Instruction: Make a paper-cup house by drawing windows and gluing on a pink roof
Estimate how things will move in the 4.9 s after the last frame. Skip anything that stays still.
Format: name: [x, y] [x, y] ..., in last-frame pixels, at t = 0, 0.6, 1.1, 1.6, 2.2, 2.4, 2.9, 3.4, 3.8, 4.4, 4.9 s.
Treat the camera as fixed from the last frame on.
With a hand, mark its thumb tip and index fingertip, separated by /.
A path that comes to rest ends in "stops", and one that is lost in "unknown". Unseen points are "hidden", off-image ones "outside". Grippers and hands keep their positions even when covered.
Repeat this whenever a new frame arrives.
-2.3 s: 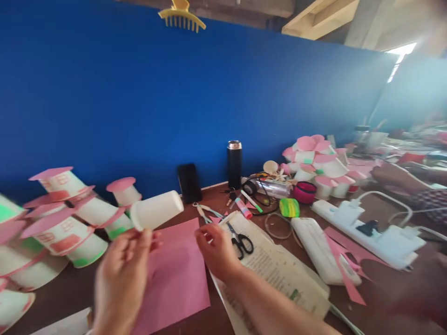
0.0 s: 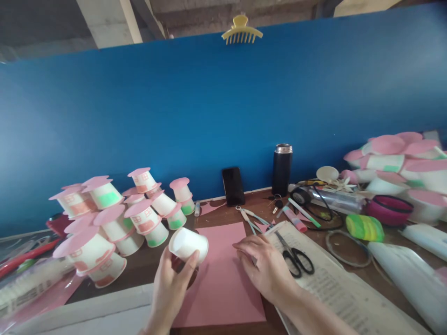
plain white paper cup: [189, 246] [177, 240] [182, 241] [185, 243] [173, 239] [192, 249] [205, 269] [208, 276] [210, 277] [202, 280] [210, 280]
pink paper sheet: [220, 274] [220, 274] [220, 274] [220, 274] [220, 274] [203, 278] [215, 259] [219, 258] [221, 255] stops
left hand: [194, 247]/[185, 233] [185, 247]/[172, 236] [188, 248]/[174, 234] [191, 251]/[179, 234] [179, 245]/[166, 228] [196, 258]/[188, 236] [206, 281]/[201, 253] [209, 290]/[204, 262] [213, 294]/[207, 258] [191, 263]/[196, 246] [209, 281]/[217, 258]
right hand: [243, 250]/[231, 248] [225, 307]/[223, 264] [227, 292]/[221, 262] [228, 291]/[223, 261] [229, 310]/[222, 261] [230, 310]/[223, 262] [229, 293]/[225, 262] [237, 265]/[231, 254] [238, 261]/[233, 252] stops

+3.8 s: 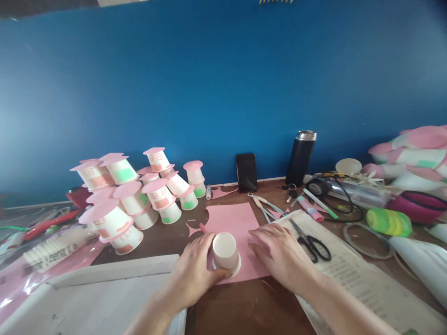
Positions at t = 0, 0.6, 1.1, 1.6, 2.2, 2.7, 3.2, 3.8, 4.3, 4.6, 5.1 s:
white marker with pink end: hidden hidden hidden hidden hidden hidden [284, 212] [277, 266] [242, 290] stops
left hand: [229, 271]/[222, 238] [211, 240]/[216, 224] [227, 259]/[235, 239] [227, 258]/[234, 239] [227, 258]/[234, 238] [226, 256]/[232, 238] [229, 258]/[234, 238] [220, 249]/[237, 240] [223, 252]/[235, 239] stops
right hand: [254, 243]/[248, 235] [256, 240]/[250, 233] [254, 242]/[249, 234] [254, 242]/[249, 235] [256, 227]/[246, 221] [288, 190]/[284, 192] [290, 211]/[288, 213] [263, 266]/[257, 268] [237, 289]/[222, 284] [234, 291]/[218, 284] [232, 290]/[219, 283]

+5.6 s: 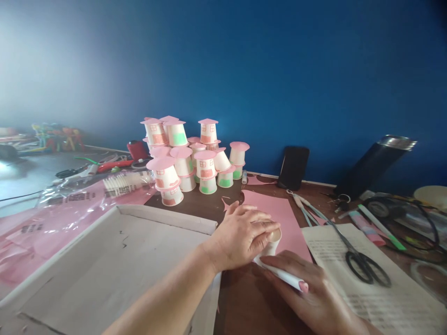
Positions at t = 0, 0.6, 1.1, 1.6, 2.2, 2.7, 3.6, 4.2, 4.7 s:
white marker with pink end: [283, 274] [283, 274] [288, 271] [301, 257] [305, 246] [303, 240] [297, 231] [297, 224] [290, 217]
right hand: [272, 271]/[259, 260] [271, 272]/[260, 263] [278, 269]/[269, 265] [288, 256]/[283, 262] [293, 247]/[289, 252] [293, 242]/[287, 243] [285, 230]/[287, 246] [282, 223]/[285, 235] [275, 222]/[278, 229]

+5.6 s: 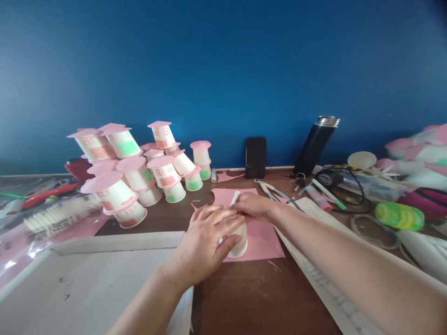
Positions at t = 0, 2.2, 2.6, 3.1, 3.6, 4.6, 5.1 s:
plain white paper cup: [237, 241] [238, 240] [239, 240] [241, 242] [241, 240] [242, 242] [218, 205]
white marker with pink end: hidden hidden [210, 193] [316, 163] [312, 192] [302, 204] [304, 206]
left hand: [240, 237]/[248, 220] [237, 234]/[248, 221] [236, 233]/[248, 222] [235, 234]/[246, 223] [233, 235]/[247, 223] [235, 236]/[246, 224] [206, 205]/[200, 184]

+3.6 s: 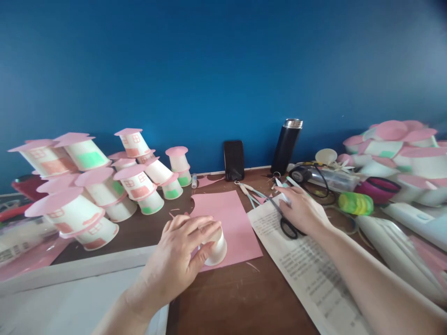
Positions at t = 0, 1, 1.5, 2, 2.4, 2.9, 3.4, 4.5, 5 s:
plain white paper cup: [216, 248] [218, 248] [186, 216] [159, 221] [168, 223] [160, 218] stops
pink paper sheet: [228, 227] [228, 227] [228, 227] [228, 227] [228, 227] [228, 227] [228, 227] [228, 227] [241, 240]
white marker with pink end: [285, 191] [277, 203] [279, 204] [280, 205] [280, 206] [281, 206] [281, 207] [273, 188] [257, 208]
small pink marker cap: hidden hidden hidden [189, 218] [189, 218] [189, 218] [189, 218] hidden [216, 210]
left hand: [209, 243]/[222, 229] [211, 244]/[222, 230] [177, 216]/[171, 194] [163, 217]/[158, 205] [173, 218]/[175, 207] [192, 233]/[197, 237] [194, 245]/[192, 250] [190, 223]/[192, 226] [218, 213]/[221, 209]
right hand: [281, 201]/[274, 189] [282, 203]/[278, 201] [283, 199]/[280, 199] unknown

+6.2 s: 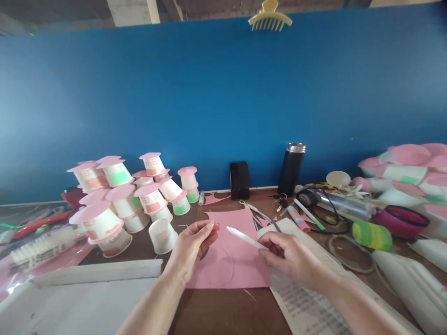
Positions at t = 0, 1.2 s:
small pink marker cap: [215, 227] [230, 234]
left hand: [213, 222]/[212, 223] [230, 230]/[228, 232]

